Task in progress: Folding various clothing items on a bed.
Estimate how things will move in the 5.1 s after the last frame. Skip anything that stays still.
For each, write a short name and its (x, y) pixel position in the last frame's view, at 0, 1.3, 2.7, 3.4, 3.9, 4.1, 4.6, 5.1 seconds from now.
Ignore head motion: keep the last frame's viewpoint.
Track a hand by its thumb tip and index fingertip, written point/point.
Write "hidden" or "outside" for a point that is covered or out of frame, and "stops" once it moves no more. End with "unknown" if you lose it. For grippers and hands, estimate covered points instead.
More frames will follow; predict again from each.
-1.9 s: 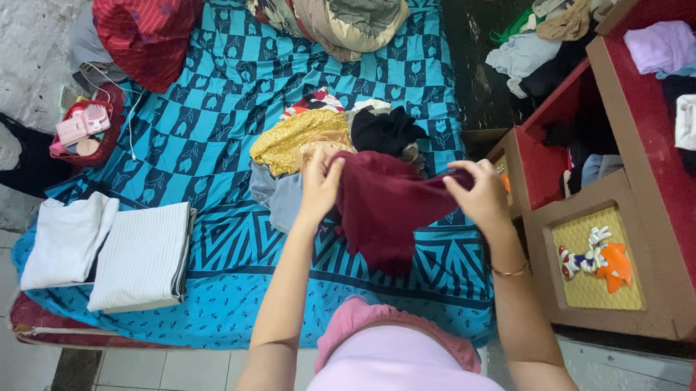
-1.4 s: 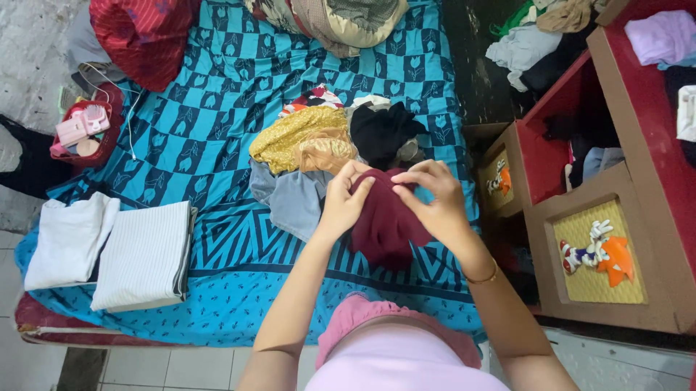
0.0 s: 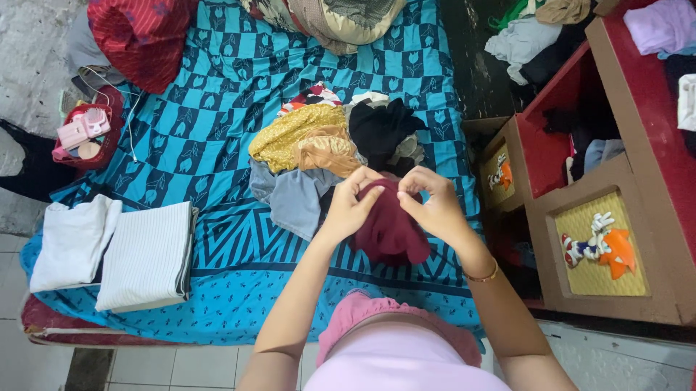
maroon garment: (388, 223) (389, 226) (387, 226) (376, 218) (367, 214) stops
left hand: (379, 188)/(380, 183) (377, 192)/(379, 187) (373, 190)/(376, 185) (351, 180)/(354, 178) (337, 177)/(339, 173) stops
right hand: (401, 192)/(404, 193) (405, 190)/(405, 198) (406, 187)/(401, 190) (421, 181)/(414, 179) (399, 225)/(400, 227) (391, 225)/(393, 227) (390, 227)/(388, 228) (380, 231)/(380, 238)

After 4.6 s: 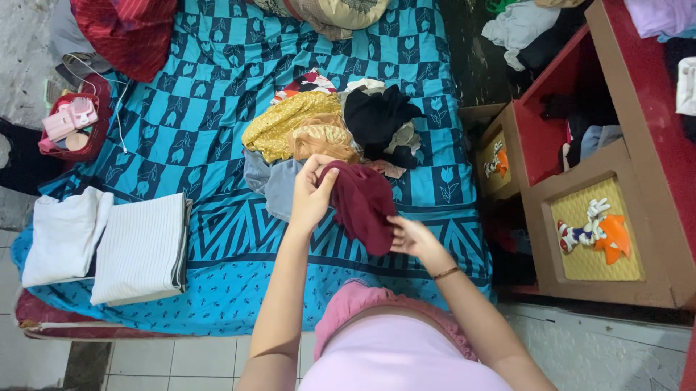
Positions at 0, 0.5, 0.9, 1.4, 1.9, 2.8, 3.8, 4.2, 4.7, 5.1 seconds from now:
maroon garment: (364, 206) (361, 204) (358, 199) (374, 197) (376, 176) (377, 105) (427, 111) (570, 114) (447, 197) (384, 218)
left hand: (337, 169)/(338, 165) (336, 166)/(338, 161) (333, 164)/(335, 159) (325, 170)/(324, 168) (316, 131)/(319, 124) (288, 29)/(266, 26) (357, 46)/(345, 44) (497, 150)/(489, 140) (401, 227)/(392, 222) (320, 277)/(315, 279)
right hand: (389, 218)/(387, 219) (378, 222)/(379, 229) (380, 212)/(374, 211) (441, 168)/(441, 157) (445, 155)/(451, 155) (503, 35)/(520, 25) (565, 49)/(569, 45) outside (438, 94)/(436, 92) (303, 179)/(305, 183)

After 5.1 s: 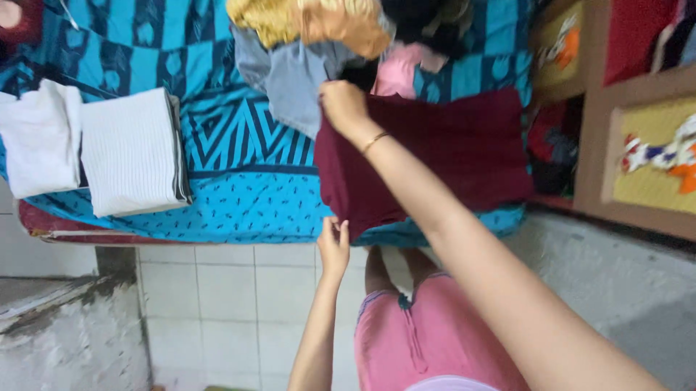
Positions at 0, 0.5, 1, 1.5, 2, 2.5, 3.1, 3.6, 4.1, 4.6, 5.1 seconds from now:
maroon garment: (430, 154) (438, 145) (444, 146) (451, 143) (445, 145) (450, 143) (426, 143) (418, 140) (424, 134) (433, 141) (434, 148)
left hand: (345, 221)/(338, 223) (331, 217)/(326, 217) (373, 201)/(361, 188) (414, 205)/(412, 187) (419, 204)/(418, 196) (344, 191)/(326, 189) (309, 130)/(301, 125) (306, 112)/(301, 113) (302, 116)/(291, 110) (381, 164)/(377, 142) (342, 156)/(325, 141)
right hand: (324, 94)/(326, 100) (389, 146)/(386, 134) (504, 185)/(511, 188) (530, 188)/(528, 178) (532, 211)/(538, 213) (468, 187)/(473, 173) (371, 201)/(366, 182) (361, 205)/(341, 180) (390, 157)/(387, 147) (406, 160)/(410, 137) (532, 153)/(555, 139)

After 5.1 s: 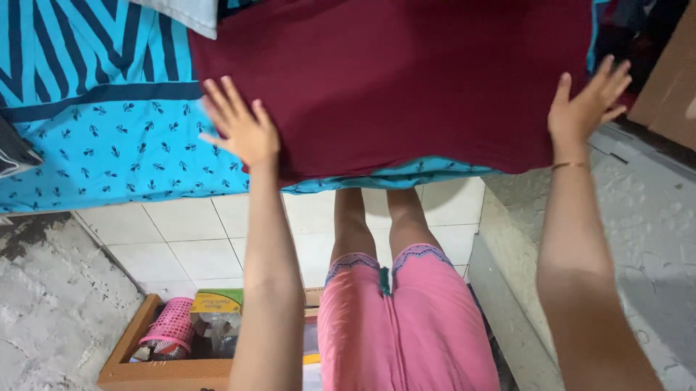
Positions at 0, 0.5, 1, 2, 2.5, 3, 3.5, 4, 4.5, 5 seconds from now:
maroon garment: (397, 81) (388, 87) (372, 80) (377, 73) (377, 70) (372, 73) (372, 78) (364, 80) (363, 75) (364, 70)
left hand: (257, 100)/(221, 78) (256, 169)/(230, 180) (253, 176)/(258, 179) (236, 161)/(237, 166) (247, 154)/(241, 152) (233, 156)/(231, 156) (234, 155)/(219, 149) (338, 129)/(334, 114) (322, 124)/(312, 104) (243, 161)/(215, 178)
right hand: (562, 78)/(608, 50) (505, 166)/(526, 170) (507, 151)/(504, 154) (546, 71)/(559, 68) (526, 110)/(549, 112) (546, 100)/(570, 94) (548, 105)/(573, 94) (521, 74)/(520, 71) (540, 61)/(558, 39) (517, 104)/(513, 111)

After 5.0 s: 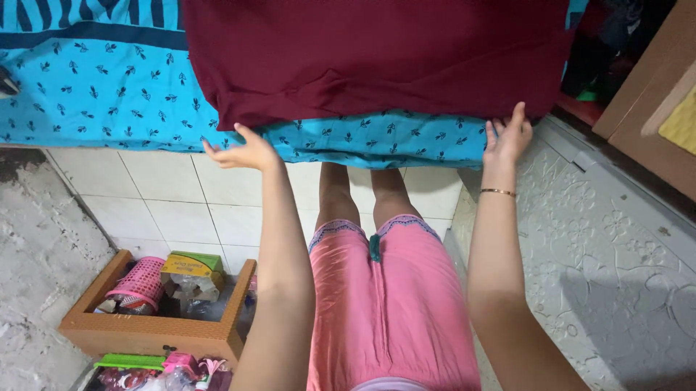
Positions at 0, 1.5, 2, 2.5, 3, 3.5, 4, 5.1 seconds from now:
maroon garment: (375, 49) (355, 38) (367, 32) (369, 34) (376, 52) (373, 54) (354, 59) (371, 59)
left hand: (239, 125)/(208, 138) (184, 18)/outside (189, 26)/(176, 6) (173, 32)/(152, 24) (200, 86)/(189, 69) (189, 63)/(179, 49) (184, 32)/(169, 40) (176, 35)/(175, 32)
right hand: (523, 104)/(518, 111) outside outside outside (542, 35)/(552, 3) (556, 48)/(578, 26) outside outside

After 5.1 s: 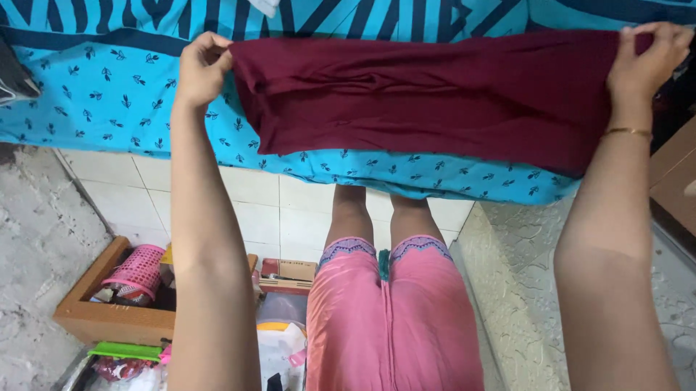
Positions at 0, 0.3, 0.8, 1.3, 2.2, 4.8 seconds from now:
maroon garment: (430, 98) (436, 98) (451, 95) (457, 100) (443, 114) (480, 114)
left hand: (236, 50)/(235, 47) (229, 30)/(238, 34) (254, 41)/(246, 17) (343, 77)/(336, 35) (255, 53)/(252, 48) unknown
right hand: (625, 37)/(640, 32) (580, 41)/(614, 19) (321, 145)/(321, 116) (470, 74)/(508, 39) (292, 157)/(285, 125) (580, 206)/(577, 199)

